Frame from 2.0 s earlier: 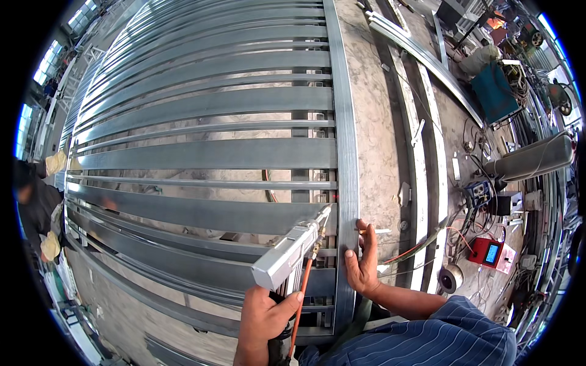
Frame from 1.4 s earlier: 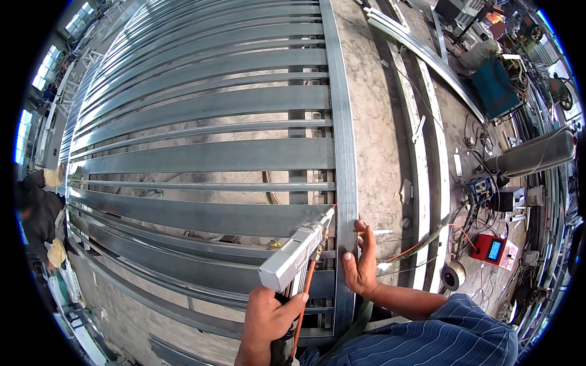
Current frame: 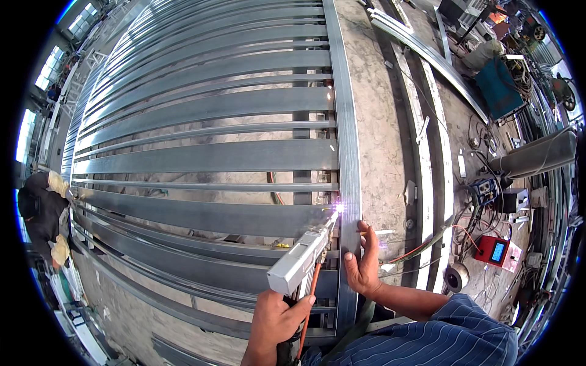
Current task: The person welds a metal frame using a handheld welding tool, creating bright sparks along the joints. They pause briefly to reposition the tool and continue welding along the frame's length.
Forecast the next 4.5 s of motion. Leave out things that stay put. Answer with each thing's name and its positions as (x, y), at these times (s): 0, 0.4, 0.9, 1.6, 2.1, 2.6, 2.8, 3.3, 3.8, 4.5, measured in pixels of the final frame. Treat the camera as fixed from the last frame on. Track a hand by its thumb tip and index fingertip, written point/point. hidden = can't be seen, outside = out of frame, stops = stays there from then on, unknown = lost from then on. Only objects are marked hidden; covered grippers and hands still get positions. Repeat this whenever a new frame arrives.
silver handheld welding gun: (300, 260) (301, 261) (303, 262) (303, 266) (303, 271) (304, 275) (304, 276) (305, 280) (306, 285) (305, 288)
left hand: (314, 298)/(302, 277) (314, 299)/(302, 282) (317, 300)/(305, 286) (316, 305)/(304, 290) (318, 309)/(305, 295) (318, 313)/(307, 298) (318, 314)/(306, 299) (319, 317)/(308, 303) (320, 320)/(308, 309) (318, 327)/(310, 308)

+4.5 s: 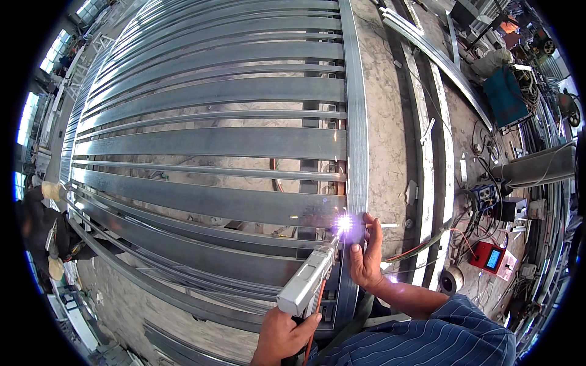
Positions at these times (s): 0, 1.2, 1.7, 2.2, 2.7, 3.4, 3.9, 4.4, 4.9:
silver handheld welding gun: (308, 278) (306, 280) (306, 282) (286, 277) (300, 249) (304, 249) stops
left hand: (319, 319)/(311, 299) (319, 319)/(312, 297) (320, 323)/(312, 301) (303, 323)/(292, 296) (314, 291)/(305, 272) (318, 288)/(307, 269) stops

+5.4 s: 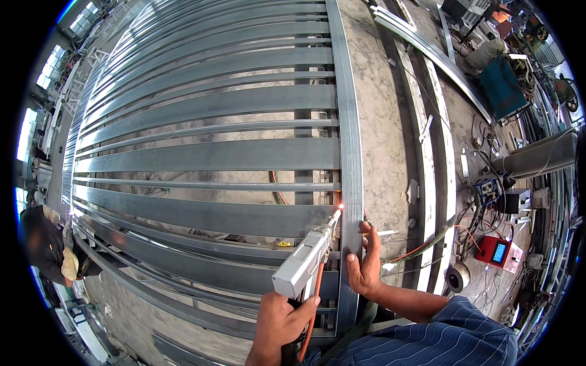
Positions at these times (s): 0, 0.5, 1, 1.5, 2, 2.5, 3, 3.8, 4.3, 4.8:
silver handheld welding gun: (303, 262) (304, 264) (301, 266) (302, 266) (302, 265) (303, 270) (304, 274) (305, 281) (304, 284) (304, 288)
left hand: (318, 299)/(308, 285) (320, 302)/(308, 284) (313, 306)/(306, 284) (318, 303)/(306, 288) (316, 304)/(305, 285) (319, 307)/(307, 290) (319, 311)/(308, 296) (317, 321)/(309, 302) (316, 324)/(309, 305) (321, 325)/(313, 305)

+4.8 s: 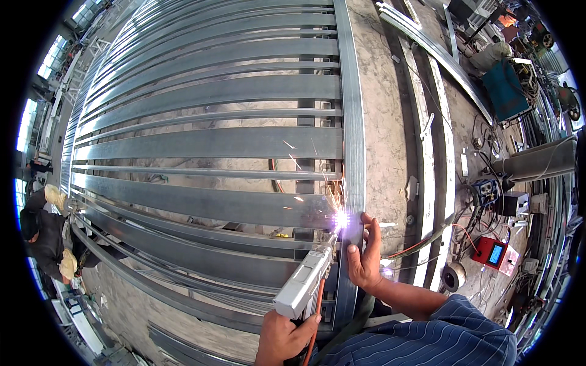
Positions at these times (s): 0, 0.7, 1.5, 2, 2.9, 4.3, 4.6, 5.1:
silver handheld welding gun: (304, 279) (305, 282) (306, 285) (306, 287) (306, 292) (305, 295) (306, 296) (314, 298)
left hand: (320, 318)/(313, 296) (321, 321)/(312, 300) (320, 326)/(310, 303) (322, 327)/(310, 305) (318, 332)/(308, 313) (319, 338)/(311, 317) (321, 336)/(311, 314) (324, 337)/(316, 319)

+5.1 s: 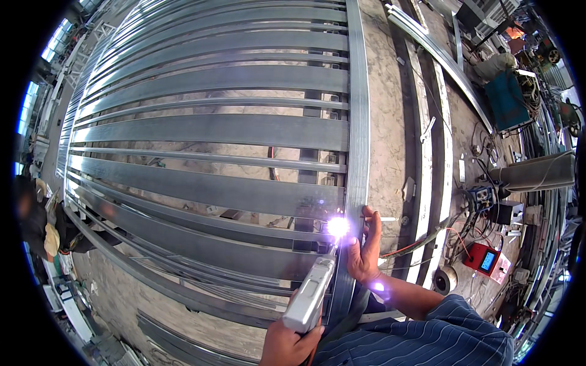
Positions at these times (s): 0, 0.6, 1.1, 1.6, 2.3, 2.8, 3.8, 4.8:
silver handheld welding gun: (311, 289) (295, 268) (297, 264) (301, 262) (301, 264) (301, 272) (308, 267) (308, 273)
left hand: (320, 330)/(313, 312) (309, 309)/(297, 284) (304, 305)/(299, 279) (312, 302)/(306, 277) (313, 303)/(306, 277) (309, 311)/(301, 295) (322, 307)/(310, 290) (322, 313)/(312, 294)

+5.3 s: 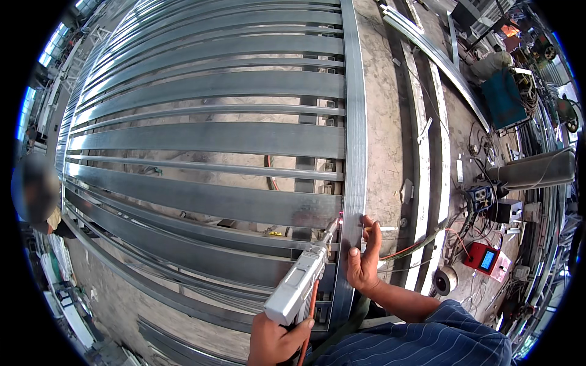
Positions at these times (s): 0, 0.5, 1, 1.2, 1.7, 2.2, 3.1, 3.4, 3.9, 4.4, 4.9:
silver handheld welding gun: (298, 282) (298, 271) (299, 270) (297, 272) (297, 273) (282, 295) (255, 318) (276, 311) (297, 297) stops
white cigarette: (385, 228) (387, 228) (387, 228) (386, 228) (386, 228) (389, 227) (385, 223) (397, 230) (384, 254) stops
left hand: (312, 326)/(299, 301) (311, 309)/(303, 292) (308, 312)/(302, 289) (308, 313)/(302, 290) (313, 311)/(303, 294) (299, 334)/(290, 310) (277, 352)/(259, 324) (292, 347)/(283, 322) (308, 333)/(300, 312) stops
right hand: (350, 250)/(377, 221) (351, 250)/(378, 222) (351, 250)/(377, 222) (351, 250)/(377, 222) (350, 250)/(378, 221) (354, 249)/(380, 222) (341, 247)/(372, 209) (360, 252)/(390, 220) (356, 269)/(373, 247) stops

